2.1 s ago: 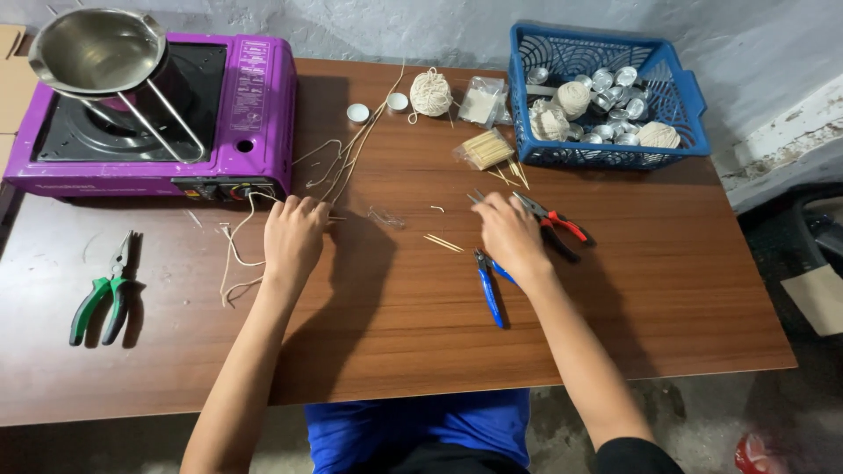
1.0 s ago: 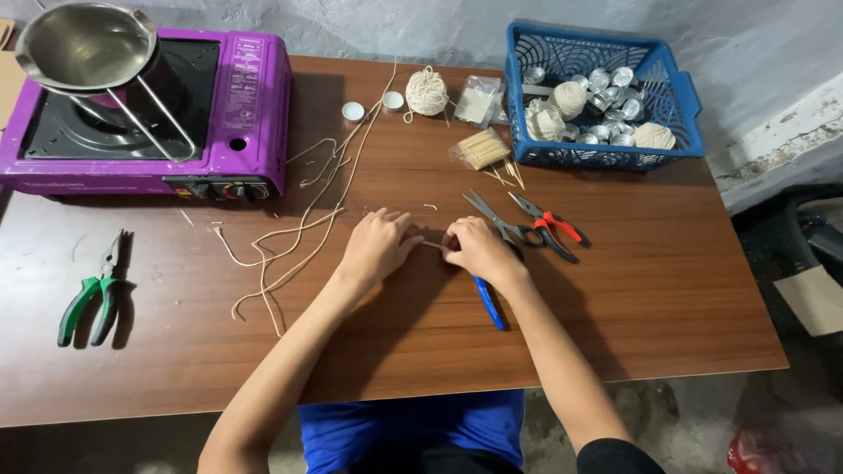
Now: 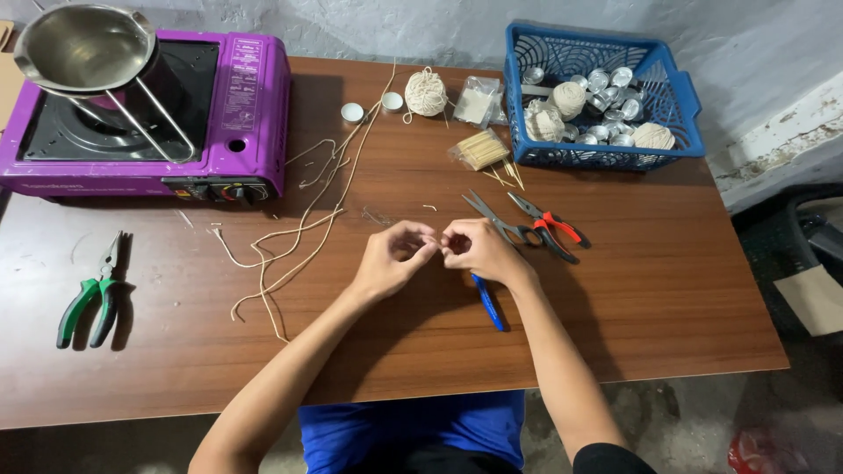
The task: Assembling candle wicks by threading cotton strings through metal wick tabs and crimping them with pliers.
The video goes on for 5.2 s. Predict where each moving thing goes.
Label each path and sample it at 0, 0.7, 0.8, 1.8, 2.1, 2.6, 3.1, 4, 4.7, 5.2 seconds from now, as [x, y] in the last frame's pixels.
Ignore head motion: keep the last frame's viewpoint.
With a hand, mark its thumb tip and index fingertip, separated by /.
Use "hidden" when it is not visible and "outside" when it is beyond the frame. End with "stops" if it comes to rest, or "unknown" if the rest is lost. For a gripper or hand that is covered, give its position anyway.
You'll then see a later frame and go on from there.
pair of wooden toothpicks: [439, 244] [435, 236] [454, 224] [472, 223] [464, 227] [443, 223] [434, 224] [444, 220] stops
left hand: [435, 248]/[433, 231] [436, 231]/[430, 225] [445, 221]/[444, 217] [417, 231]/[414, 226] [420, 238]/[413, 230] [424, 238]/[405, 227] [433, 236]/[422, 231] [437, 221]/[412, 208] [439, 220]/[433, 210] [437, 219]/[438, 217]
right hand: [441, 258]/[445, 251] [432, 242]/[432, 235] [455, 225]/[453, 221] [475, 229]/[476, 223] [468, 235]/[468, 228] [446, 229]/[447, 224] [436, 229]/[435, 225] [444, 227]/[441, 211] [447, 229]/[441, 216] [450, 229]/[444, 217]

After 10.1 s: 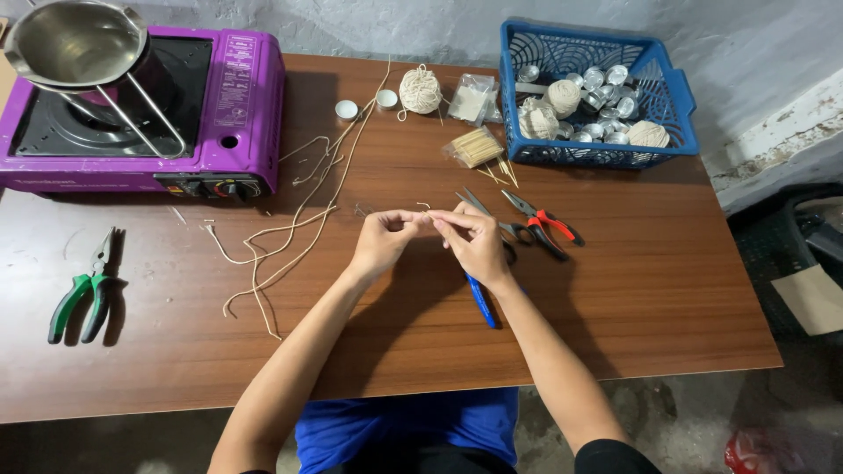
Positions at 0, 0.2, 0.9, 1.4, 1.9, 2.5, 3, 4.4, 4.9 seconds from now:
pair of wooden toothpicks: [429, 217] [430, 217] [426, 218] [429, 222] [428, 222] [432, 217] [430, 220] [427, 236] [426, 234]
left hand: [427, 221]/[431, 215] [429, 222]/[427, 215] [426, 232]/[422, 227] [418, 230]/[416, 224] [423, 220]/[422, 215] [425, 223]/[424, 219] [422, 224]/[425, 218] [422, 244]/[421, 239] [420, 239]/[419, 233]
right hand: [437, 220]/[430, 212] [437, 219]/[430, 211] [441, 220]/[430, 216] [446, 222]/[431, 222] [437, 224]/[431, 219] [439, 216]/[432, 212] [435, 224]/[432, 218] [431, 240]/[429, 239] [433, 237]/[430, 235]

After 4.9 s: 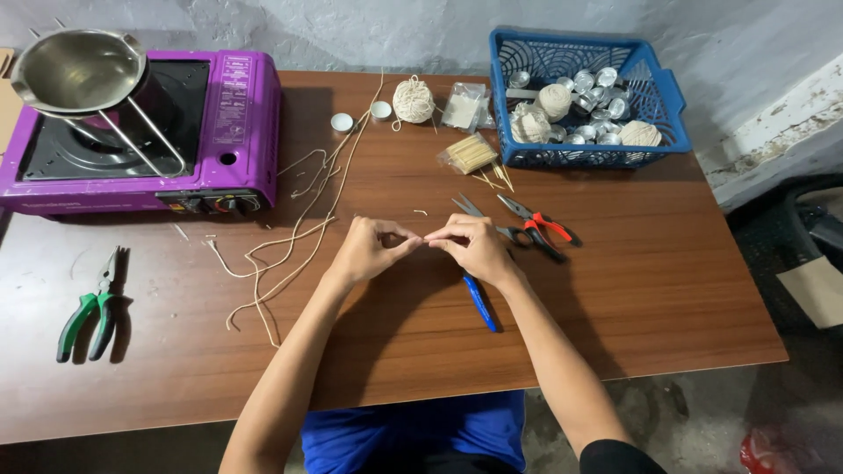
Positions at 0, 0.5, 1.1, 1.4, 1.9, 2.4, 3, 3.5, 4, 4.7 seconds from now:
pair of wooden toothpicks: [423, 240] [425, 240] [426, 229] [427, 223] [421, 228] [417, 242] [421, 229] [419, 225] [420, 225] [426, 223]
left hand: [417, 245]/[416, 240] [421, 246]/[420, 242] [425, 236]/[422, 227] [425, 234]/[409, 212] [421, 235]/[408, 225] [413, 240]/[403, 223] [423, 234]/[410, 217] [426, 230]/[401, 218] [423, 233]/[392, 223] [428, 228]/[409, 212]
right hand: [430, 243]/[427, 241] [430, 243]/[427, 241] [430, 227]/[427, 226] [436, 223]/[432, 218] [434, 229]/[428, 228] [424, 243]/[420, 244] [433, 228]/[426, 226] stops

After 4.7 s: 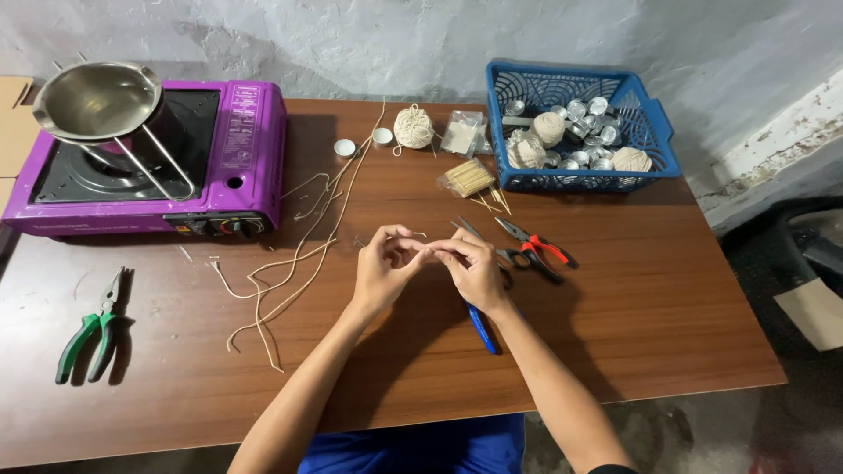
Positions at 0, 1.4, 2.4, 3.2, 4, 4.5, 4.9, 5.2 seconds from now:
pair of wooden toothpicks: [427, 248] [429, 251] [425, 245] [415, 241] [402, 238] stops
red-handled needle-nose pliers: [531, 244] [531, 244] [531, 244] [531, 244] [533, 242] [550, 242] [463, 276] [458, 265]
left hand: [428, 253]/[410, 236] [427, 253]/[419, 242] [425, 246]/[422, 235] [411, 242]/[411, 239] [410, 238]/[408, 221] [410, 240]/[396, 228] stops
right hand: [433, 250]/[427, 246] [431, 255]/[426, 247] [427, 249]/[426, 242] [422, 256]/[422, 234] [534, 262]/[544, 259] [550, 255]/[561, 261] [477, 290]/[479, 308] [466, 281]/[468, 289]

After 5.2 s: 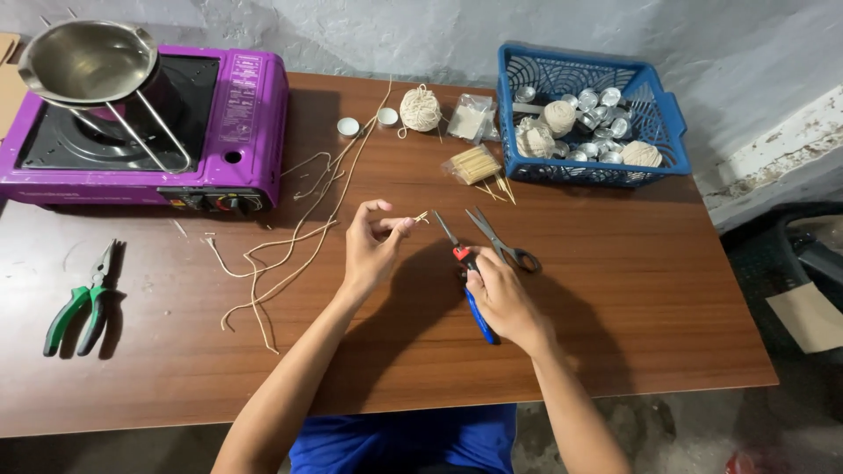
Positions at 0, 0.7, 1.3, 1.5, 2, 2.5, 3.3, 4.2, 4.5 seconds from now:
pair of wooden toothpicks: [408, 221] [410, 225] [409, 225] [409, 224] [410, 224] [409, 224] [413, 220] [454, 199] [458, 197]
red-handled needle-nose pliers: [461, 253] [446, 252] [444, 249] [443, 247] [441, 247] [440, 248] [446, 246] [487, 226] [488, 225]
left hand: [411, 222]/[392, 208] [414, 226]/[395, 209] [415, 226]/[398, 211] [413, 218]/[418, 224] [413, 218]/[419, 220] [414, 218]/[419, 219] [406, 227]/[416, 221] [423, 224]/[418, 214] [420, 209]/[417, 203]
right hand: [468, 269]/[469, 277] [455, 270]/[461, 278] [443, 260]/[454, 271] [440, 257]/[454, 271] [441, 256]/[456, 275] [440, 257]/[455, 273] [443, 252]/[461, 273] [486, 226]/[485, 262] [488, 226]/[480, 253]

